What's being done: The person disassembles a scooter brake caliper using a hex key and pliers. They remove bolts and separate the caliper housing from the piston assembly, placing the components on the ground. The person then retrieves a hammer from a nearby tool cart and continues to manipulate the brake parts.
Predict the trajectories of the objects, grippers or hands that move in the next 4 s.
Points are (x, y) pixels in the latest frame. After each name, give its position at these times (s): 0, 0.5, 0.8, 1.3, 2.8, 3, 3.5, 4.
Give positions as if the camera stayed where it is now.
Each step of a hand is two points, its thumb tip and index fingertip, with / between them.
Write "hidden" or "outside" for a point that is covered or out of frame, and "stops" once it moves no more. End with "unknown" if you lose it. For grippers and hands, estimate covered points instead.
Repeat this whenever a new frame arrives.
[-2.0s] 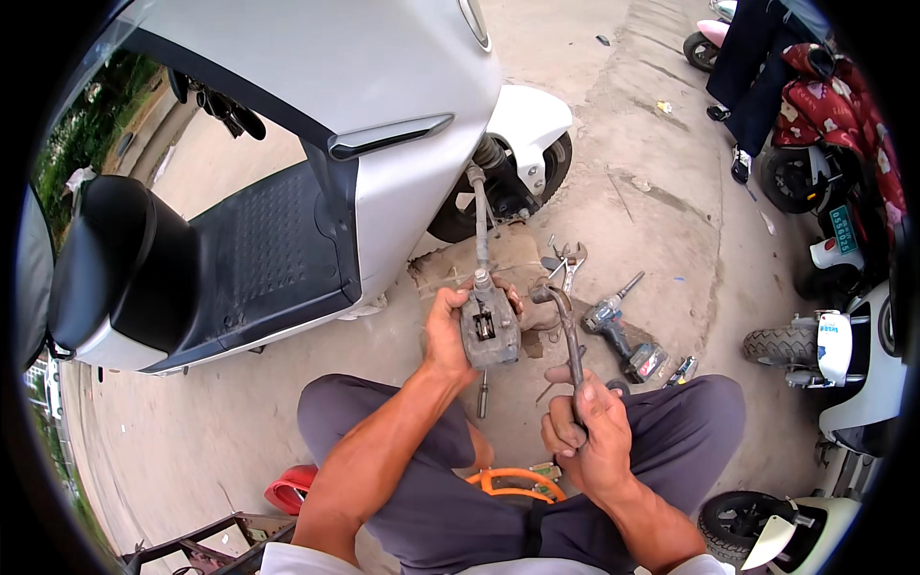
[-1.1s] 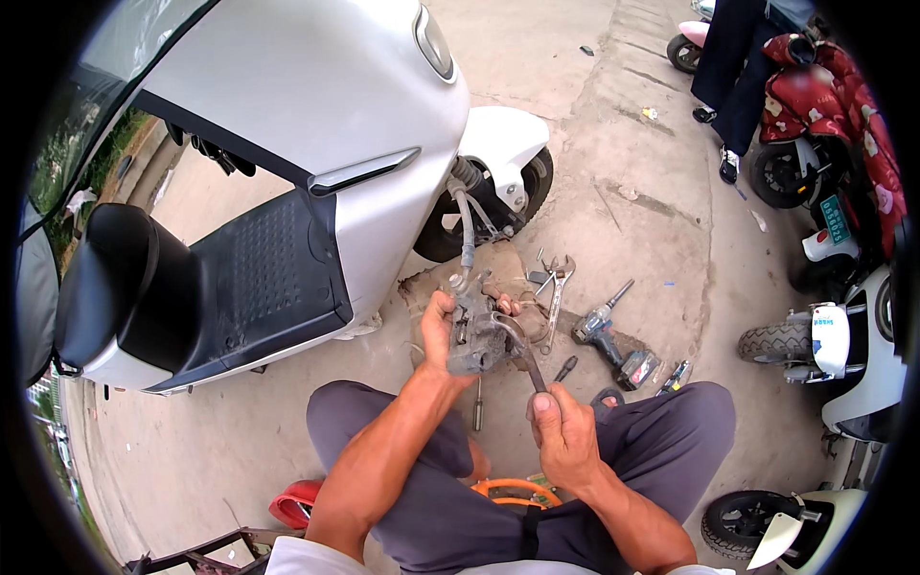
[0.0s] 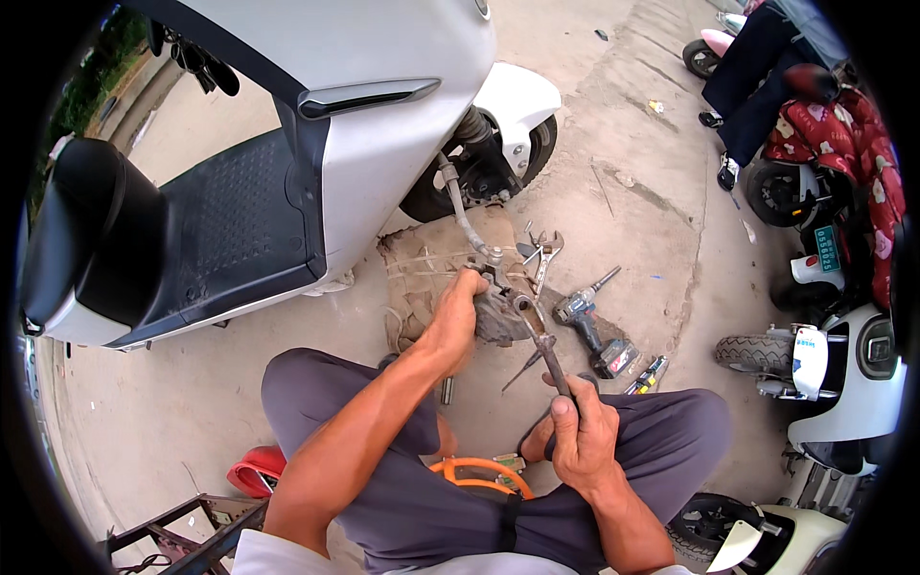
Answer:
grey metal brake caliper: (496, 312) (524, 301) (512, 300) (513, 300) (514, 297) (512, 303) (495, 324) (494, 325)
L-shaped socket wrench: (549, 355) (581, 340) (559, 337) (558, 338) (575, 350) (588, 363) (573, 360) (567, 351)
left hand: (475, 281)/(494, 284) (501, 263)/(499, 260) (503, 267)/(495, 261) (500, 267)/(493, 262) (500, 272)/(492, 264) (487, 276)/(490, 269) (460, 286)/(497, 268) (456, 274)/(497, 265)
right hand: (554, 402)/(556, 380) (576, 393)/(587, 367) (562, 385)/(569, 363) (565, 381)/(568, 369) (567, 383)/(571, 376) (577, 397)/(583, 384) (567, 393)/(578, 379) (562, 395)/(570, 381)

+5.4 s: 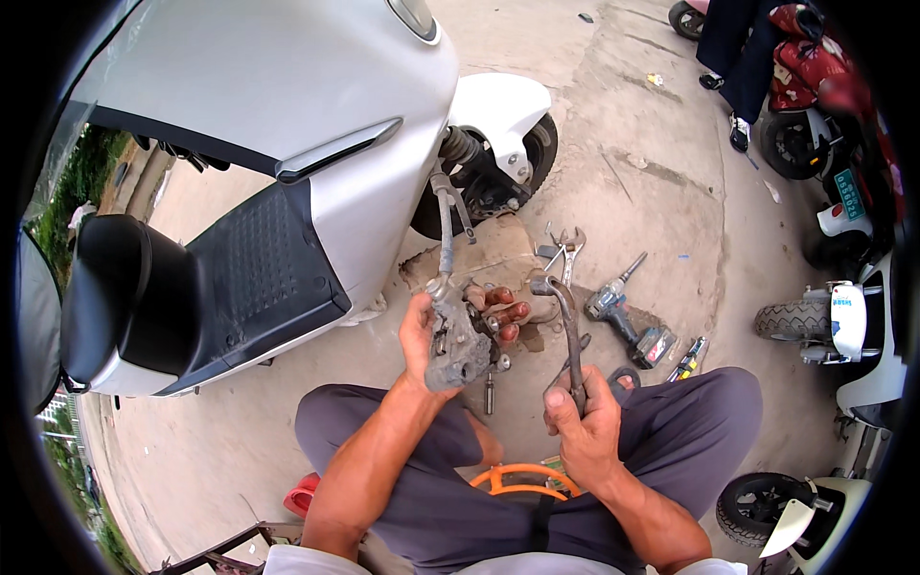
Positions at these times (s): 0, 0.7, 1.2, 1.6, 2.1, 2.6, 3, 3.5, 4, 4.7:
grey metal brake caliper: (459, 342) (511, 336) (547, 316) (566, 307) (598, 271) (608, 254) (611, 252) (616, 248) (585, 261) (580, 285)
L-shaped socket wrench: (572, 339) (583, 311) (604, 290) (627, 273) (659, 227) (659, 212) (656, 207) (657, 206) (638, 225) (634, 246)
worn burlap cushion: (471, 273) (471, 273) (471, 273) (471, 273) (471, 273) (471, 273) (471, 273) (452, 299) (443, 293) (443, 293)
left hand: (415, 291)/(479, 299) (464, 292)/(515, 285) (492, 289)/(530, 283) (508, 292)/(544, 287) (567, 305)/(571, 292) (583, 326)/(595, 288) (574, 319)/(580, 301) (543, 338)/(548, 324) (549, 293)/(549, 273) (585, 295)/(568, 278)
right hand: (545, 396)/(555, 395) (511, 380)/(551, 332) (547, 359)/(587, 302) (567, 349)/(599, 294) (617, 295)/(633, 254) (637, 261)/(645, 243) (644, 257)/(652, 244) (648, 248)/(656, 239) (614, 269)/(625, 256) (590, 322)/(611, 260)

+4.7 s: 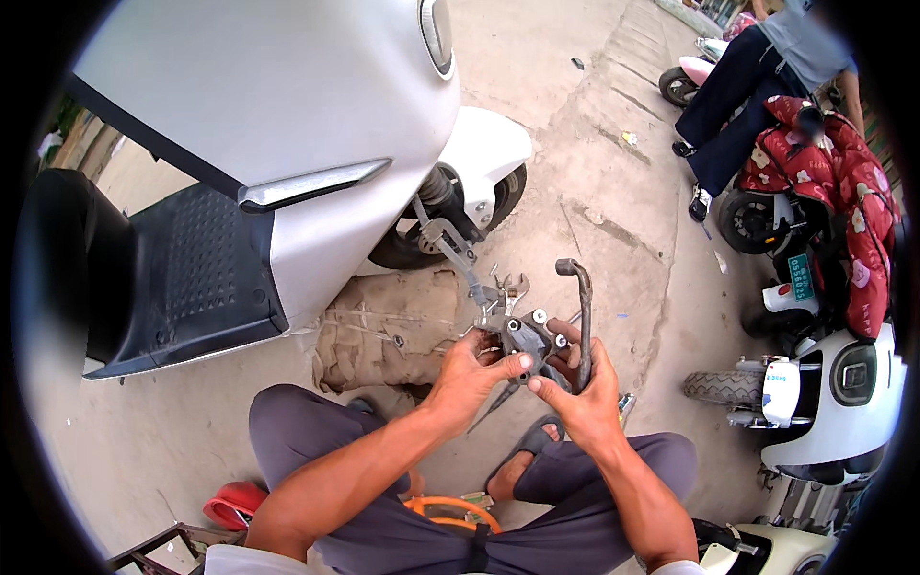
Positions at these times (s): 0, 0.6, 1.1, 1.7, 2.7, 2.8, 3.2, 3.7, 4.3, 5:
grey metal brake caliper: (526, 345) (522, 352) (524, 349) (532, 344) (542, 340) (543, 341) (556, 327) (569, 316) (581, 308) (583, 311)
L-shaped socket wrench: (586, 316) (591, 321) (598, 317) (599, 310) (608, 306) (607, 308) (611, 305) (608, 290) (602, 279) (603, 280)
left hand: (531, 358)/(514, 334) (521, 367)/(506, 336) (526, 372)/(508, 328) (528, 368)/(510, 323) (510, 292)/(506, 294) (510, 292)/(507, 296) (499, 296)/(508, 304) (505, 300)/(516, 308) (506, 299)/(529, 297) (509, 306)/(529, 299)
right hand: (531, 383)/(560, 325) (554, 357)/(560, 350) (555, 364)/(575, 358) (544, 366)/(579, 351) (558, 354)/(583, 342) (561, 353)/(581, 342) (584, 324)/(579, 323) (606, 298)/(577, 303) (622, 284)/(589, 289) (623, 285)/(588, 291)

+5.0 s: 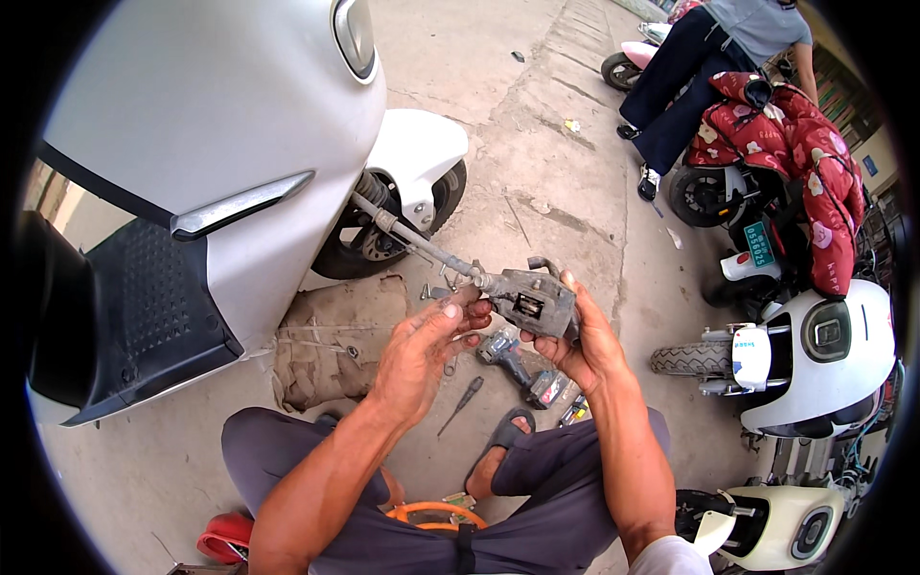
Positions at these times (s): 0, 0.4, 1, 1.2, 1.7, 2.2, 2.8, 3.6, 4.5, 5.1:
grey metal brake caliper: (535, 302) (521, 310) (511, 315) (510, 315) (510, 316) (509, 315) (527, 294) (502, 285) (480, 300) (463, 331)
L-shaped socket wrench: (552, 269) (552, 274) (557, 279) (558, 279) (562, 278) (563, 276) (576, 265) (557, 266) (542, 277) (526, 291)
worn burlap cushion: (338, 341) (338, 341) (338, 341) (338, 341) (338, 341) (338, 341) (338, 341) (340, 342) (309, 370) (309, 370)
left hand: (455, 306)/(477, 296) (498, 329)/(472, 291) (496, 330)/(474, 287) (495, 332)/(474, 289) (494, 336)/(476, 287) (495, 338)/(476, 292) (490, 365)/(473, 331) (325, 358)/(326, 353) (348, 410)/(358, 415) (437, 321)/(445, 327)
right hand: (572, 272)/(538, 282) (561, 280)/(525, 291) (546, 293)/(521, 303) (546, 295)/(523, 304) (541, 301)/(529, 305) (541, 301)/(537, 306) (563, 279)/(546, 283) (534, 268)/(511, 277) (508, 284)/(494, 289) (473, 339)/(500, 313)

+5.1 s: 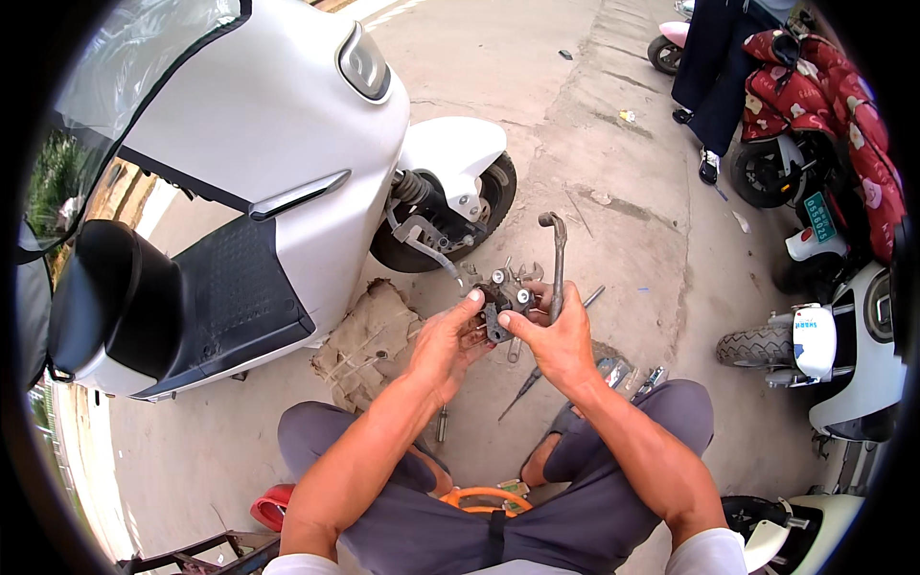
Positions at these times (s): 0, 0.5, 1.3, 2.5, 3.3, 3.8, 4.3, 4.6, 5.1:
grey metal brake caliper: (503, 305) (499, 314) (470, 332) (470, 339) (474, 336) (475, 334) (471, 328) (476, 323) (478, 314)
L-shaped socket wrench: (559, 266) (566, 277) (514, 293) (517, 289) (526, 286) (531, 278) (530, 274) (537, 269) (541, 260)
left hand: (478, 294)/(491, 304) (481, 310)/(492, 310) (480, 362)/(465, 325) (483, 372)/(462, 333) (489, 371)/(471, 328) (485, 367)/(467, 325) (475, 355)/(468, 325) (469, 335)/(466, 319) (456, 313)/(465, 309)
right hand: (510, 309)/(539, 289) (518, 340)/(538, 300) (489, 360)/(508, 317) (481, 361)/(503, 325) (493, 354)/(515, 326) (495, 347)/(516, 317) (499, 336)/(520, 314) (504, 320)/(526, 309) (510, 310)/(528, 299)

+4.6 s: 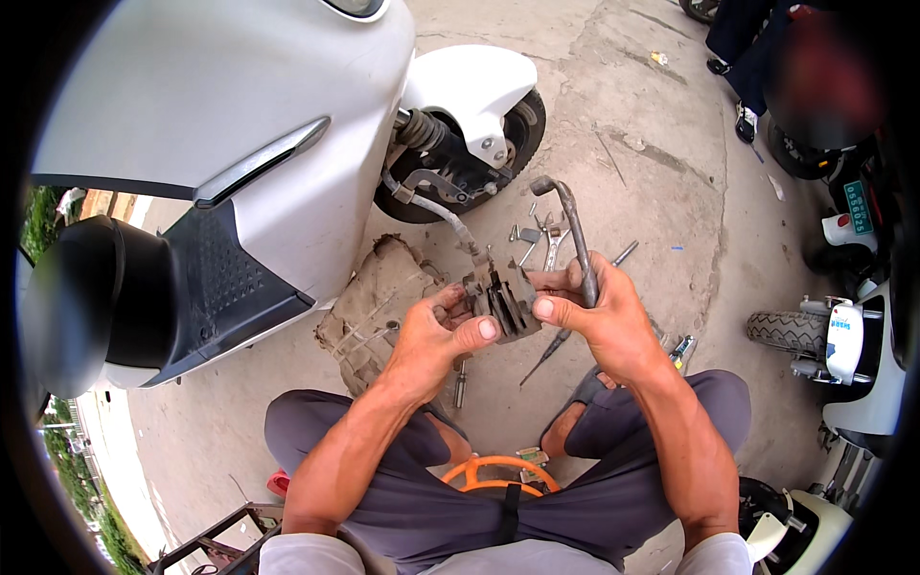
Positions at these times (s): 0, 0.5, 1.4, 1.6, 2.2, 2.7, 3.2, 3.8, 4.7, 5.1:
grey metal brake caliper: (502, 303) (505, 293) (508, 270) (500, 277) (506, 279) (539, 260) (548, 263) (561, 260) (533, 272) (553, 281)
L-shaped socket wrench: (579, 239) (586, 227) (605, 211) (600, 215) (598, 218) (619, 218) (608, 240) (599, 239) (640, 249) (625, 311)
left hand: (495, 325)/(487, 290) (479, 297)/(488, 280) (470, 264)/(496, 259) (461, 288)/(486, 262) (452, 277)/(482, 259) (449, 272)/(498, 259) (481, 286)/(506, 269) (515, 285)/(517, 274) (526, 253)/(519, 242) (544, 257)/(529, 246)
right hand: (538, 303)/(563, 286) (546, 290)/(566, 275) (550, 278)/(576, 258) (541, 294)/(576, 275) (542, 295)/(569, 267) (580, 265)/(599, 265) (592, 264)/(590, 270) (592, 247)/(566, 255) (647, 274)/(629, 297) (639, 344)/(609, 359)

